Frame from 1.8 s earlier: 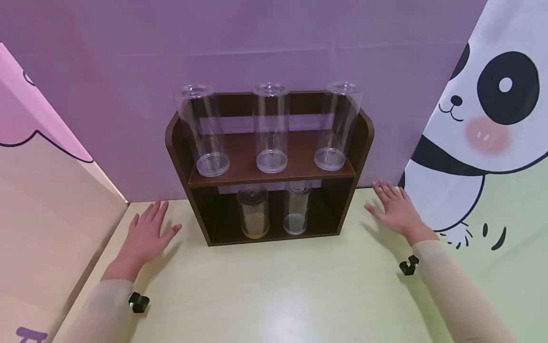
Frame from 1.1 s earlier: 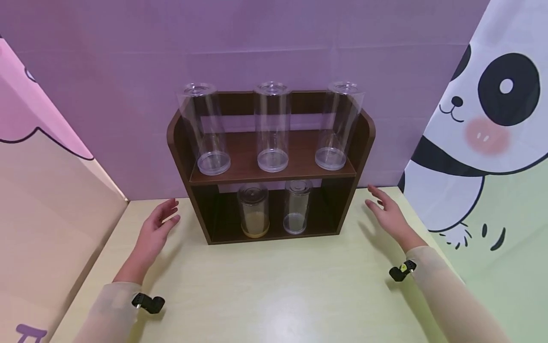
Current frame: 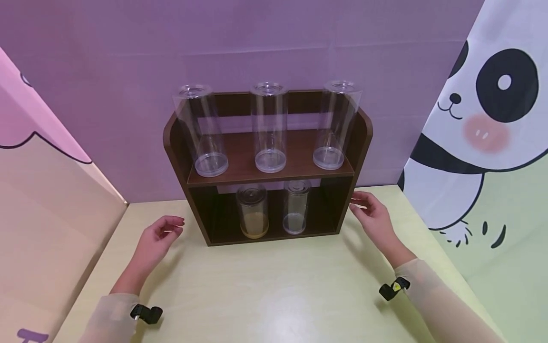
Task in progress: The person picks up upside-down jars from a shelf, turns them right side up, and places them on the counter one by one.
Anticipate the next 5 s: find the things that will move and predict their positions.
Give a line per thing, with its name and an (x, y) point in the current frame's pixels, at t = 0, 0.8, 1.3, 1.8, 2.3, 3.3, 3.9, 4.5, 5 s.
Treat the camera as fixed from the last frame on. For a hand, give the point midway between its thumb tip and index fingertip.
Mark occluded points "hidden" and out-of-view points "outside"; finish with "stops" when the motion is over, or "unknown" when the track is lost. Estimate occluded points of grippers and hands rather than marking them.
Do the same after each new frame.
clear jar with tan lid: (253, 212) (253, 212) (253, 212) (253, 212) (253, 212) (253, 212) (253, 210) (254, 210) (257, 222)
left hand: (179, 223) (180, 227) (187, 235) (210, 243) (231, 235) (242, 221) (245, 219) (246, 221) (248, 231)

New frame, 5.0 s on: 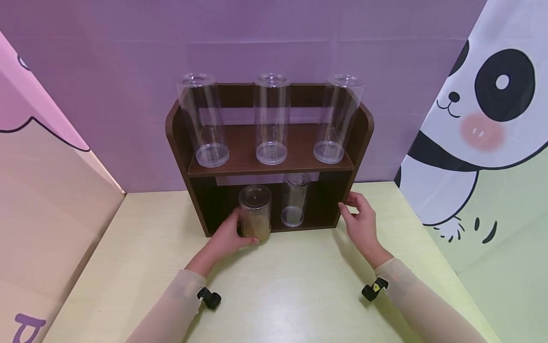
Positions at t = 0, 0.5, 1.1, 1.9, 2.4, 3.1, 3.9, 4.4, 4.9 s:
clear jar with tan lid: (256, 214) (261, 224) (265, 232) (272, 234) (276, 234) (278, 234) (280, 234) (276, 231) (274, 231)
left hand: (246, 223) (252, 234) (255, 241) (262, 243) (266, 242) (267, 244) (263, 246) (248, 238) (243, 232)
right hand: (332, 199) (332, 198) (335, 200) (281, 217) (272, 218) (272, 218) (279, 219) (290, 225) (292, 228)

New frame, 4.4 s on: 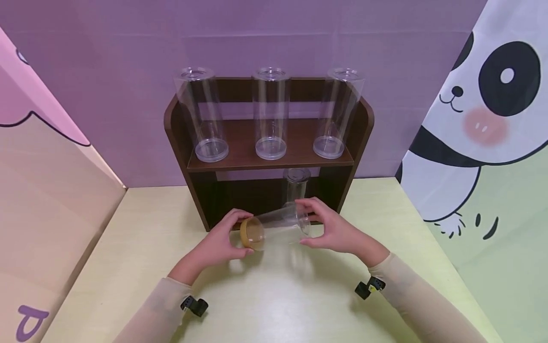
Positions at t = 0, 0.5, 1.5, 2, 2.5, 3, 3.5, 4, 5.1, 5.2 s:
clear jar with tan lid: (276, 227) (273, 227) (274, 227) (273, 228) (273, 231) (273, 232) (272, 232) (271, 232) (224, 230) (220, 232)
left hand: (248, 234) (242, 227) (243, 222) (243, 217) (247, 213) (254, 210) (261, 211) (262, 214) (214, 213) (211, 214)
right hand: (289, 221) (291, 224) (290, 228) (286, 232) (283, 236) (277, 241) (273, 244) (268, 242) (275, 241) (275, 242)

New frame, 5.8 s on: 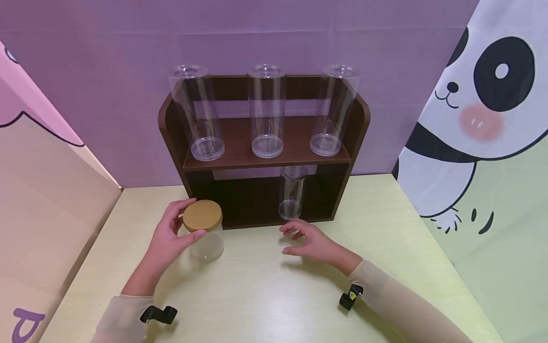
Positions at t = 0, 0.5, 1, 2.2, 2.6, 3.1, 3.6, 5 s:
left hand: (196, 213) (193, 211) (194, 214) (173, 184) (171, 159) stops
right hand: (274, 240) (274, 241) (274, 242) (275, 241) (276, 240) (279, 239) (290, 219) (283, 203)

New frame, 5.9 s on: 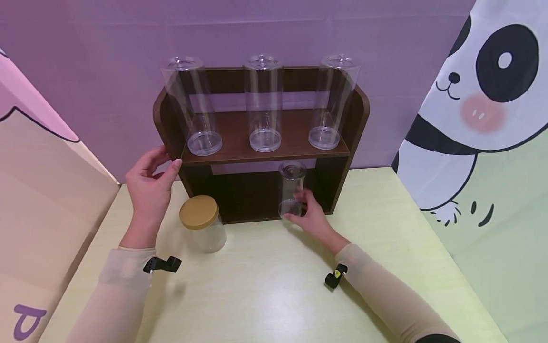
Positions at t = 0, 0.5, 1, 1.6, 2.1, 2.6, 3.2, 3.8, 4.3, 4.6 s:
slim clear jar with clear lid: (291, 191) (289, 202) (285, 207) (278, 217) (277, 222) (274, 222) (269, 225) (272, 222) (280, 214) (287, 211)
left hand: (171, 153) (171, 153) (171, 153) (171, 153) (183, 173) (249, 199) (260, 206) (258, 205) (251, 205) (252, 208)
right hand: (282, 202) (280, 211) (276, 216) (272, 227) (270, 232) (267, 232) (263, 234) (273, 232) (290, 216) (298, 210)

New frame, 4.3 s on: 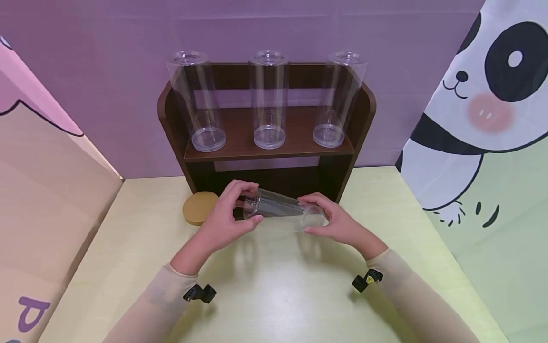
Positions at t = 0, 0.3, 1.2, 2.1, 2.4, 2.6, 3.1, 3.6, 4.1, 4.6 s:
slim clear jar with clear lid: (283, 212) (291, 209) (296, 207) (298, 206) (297, 208) (296, 209) (298, 212) (294, 214) (292, 214) (289, 214)
left hand: (254, 202) (255, 206) (257, 210) (263, 220) (267, 225) (269, 227) (276, 231) (280, 232) (280, 231) (273, 230)
right hand: (293, 214) (301, 208) (313, 202) (318, 191) (312, 189) (307, 189) (299, 190) (291, 193) (287, 194) (285, 193)

